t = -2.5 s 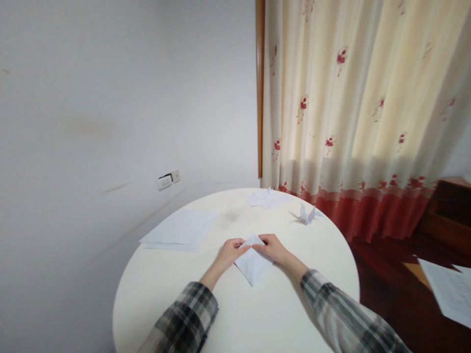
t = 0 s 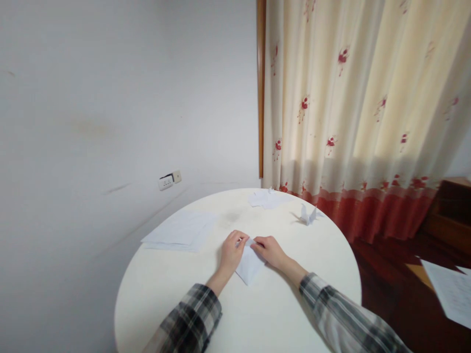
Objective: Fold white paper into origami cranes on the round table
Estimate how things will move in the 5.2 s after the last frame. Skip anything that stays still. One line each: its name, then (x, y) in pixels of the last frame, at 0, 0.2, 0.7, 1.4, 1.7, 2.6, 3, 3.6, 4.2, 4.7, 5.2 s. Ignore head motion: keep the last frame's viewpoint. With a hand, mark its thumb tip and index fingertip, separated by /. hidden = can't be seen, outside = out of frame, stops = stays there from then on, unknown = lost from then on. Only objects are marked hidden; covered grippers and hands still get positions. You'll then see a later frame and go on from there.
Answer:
partly folded white origami paper: (249, 262) (250, 261) (252, 258) (252, 256) (251, 253) (249, 244) (248, 239) (249, 238) (253, 230) stops
left hand: (246, 238)/(248, 242) (247, 238)/(248, 239) (250, 243)/(249, 247) (249, 240)/(250, 244) (247, 238)/(248, 240) (240, 233)/(240, 238) (235, 231)/(236, 241) (235, 231)/(236, 239) (243, 234)/(246, 241) (247, 237)/(250, 244) (252, 242)/(250, 243)
right hand: (253, 245)/(256, 253) (253, 245)/(255, 253) (256, 243)/(255, 247) (256, 241)/(256, 245) (257, 238)/(254, 242) (264, 232)/(261, 237) (264, 231)/(262, 234) (265, 230)/(264, 233) (268, 228)/(267, 231) stops

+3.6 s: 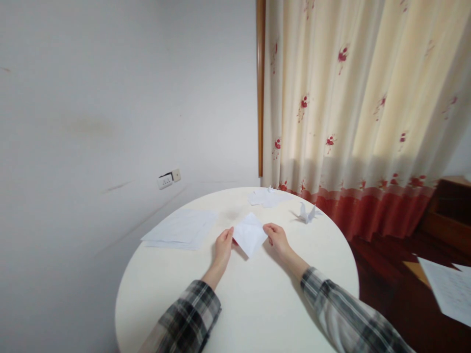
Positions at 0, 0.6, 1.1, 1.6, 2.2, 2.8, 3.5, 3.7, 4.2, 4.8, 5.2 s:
partly folded white origami paper: (249, 235) (253, 228) (254, 226) (256, 225) (248, 238) (248, 245) (248, 246) (249, 246) (249, 246) (253, 250) (251, 245)
left hand: (235, 228)/(237, 237) (243, 231)/(246, 238) (247, 234)/(250, 241) (252, 239)/(250, 241) (241, 236)/(234, 222) (235, 241)/(242, 233) (238, 241)/(242, 232) (241, 234)/(242, 232) (243, 233)/(242, 233) (246, 240)/(247, 238) (244, 237)/(244, 238)
right hand: (265, 227)/(263, 231) (268, 226)/(267, 229) (268, 225)/(268, 229) (269, 226)/(270, 228) (263, 230)/(263, 234) (260, 234)/(262, 237) (259, 229)/(257, 226) (256, 233)/(255, 226) (258, 235)/(260, 238) (261, 240)/(257, 238) (261, 239)/(259, 238)

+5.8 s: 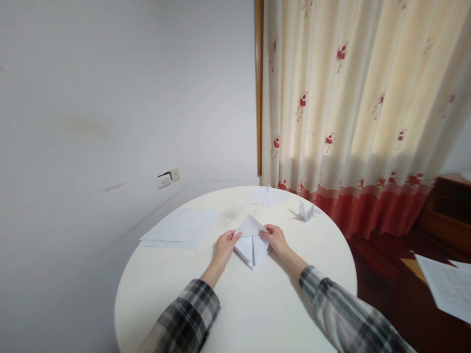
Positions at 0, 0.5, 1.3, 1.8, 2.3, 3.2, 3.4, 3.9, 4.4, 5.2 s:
partly folded white origami paper: (251, 241) (251, 238) (250, 238) (250, 239) (247, 241) (255, 242) (252, 241) (250, 240) (252, 241) (242, 236)
left hand: (242, 234)/(242, 234) (241, 234)/(242, 234) (238, 232)/(240, 231) (237, 231)/(237, 230) (233, 233)/(233, 230) (250, 244)/(256, 242) (253, 250)/(259, 243) (252, 248)/(254, 236) (250, 247)/(251, 235) (244, 244)/(241, 225)

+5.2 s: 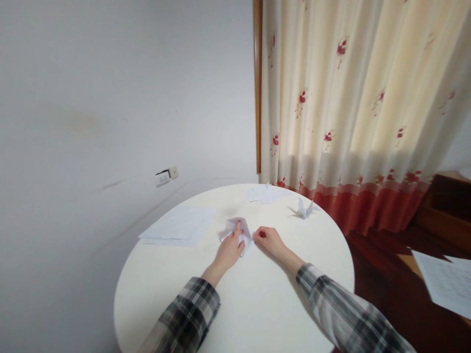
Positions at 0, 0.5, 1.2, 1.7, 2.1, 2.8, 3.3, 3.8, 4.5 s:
partly folded white origami paper: (241, 233) (241, 234) (244, 234) (250, 238) stops
left hand: (242, 242)/(239, 222) (244, 244)/(240, 222) (246, 245)/(243, 223) (251, 250)/(251, 231) (250, 251)/(252, 232) (254, 251)/(252, 230) (253, 250)/(252, 229) (252, 255)/(253, 230) (253, 251)/(252, 231)

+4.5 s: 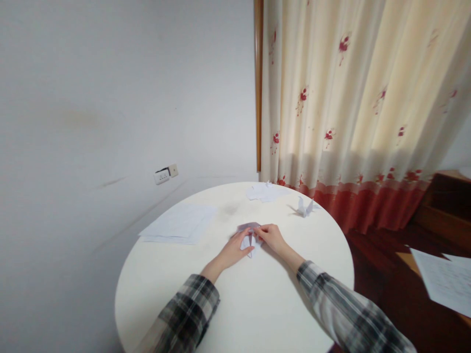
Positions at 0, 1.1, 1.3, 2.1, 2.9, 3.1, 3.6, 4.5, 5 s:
left hand: (252, 248)/(252, 229) (249, 245)/(249, 248) (248, 244)/(252, 242) (248, 246)/(248, 248) (250, 244)/(249, 245) (248, 242)/(247, 244) (251, 243)/(250, 245) (248, 238)/(246, 240) (245, 239)/(244, 240)
right hand: (254, 228)/(254, 238) (257, 224)/(259, 219) (250, 237)/(256, 215) (254, 238)/(252, 224) (251, 243)/(250, 224) (249, 246)/(250, 224) (249, 249)/(250, 225) (247, 256)/(247, 226) (247, 257)/(246, 227)

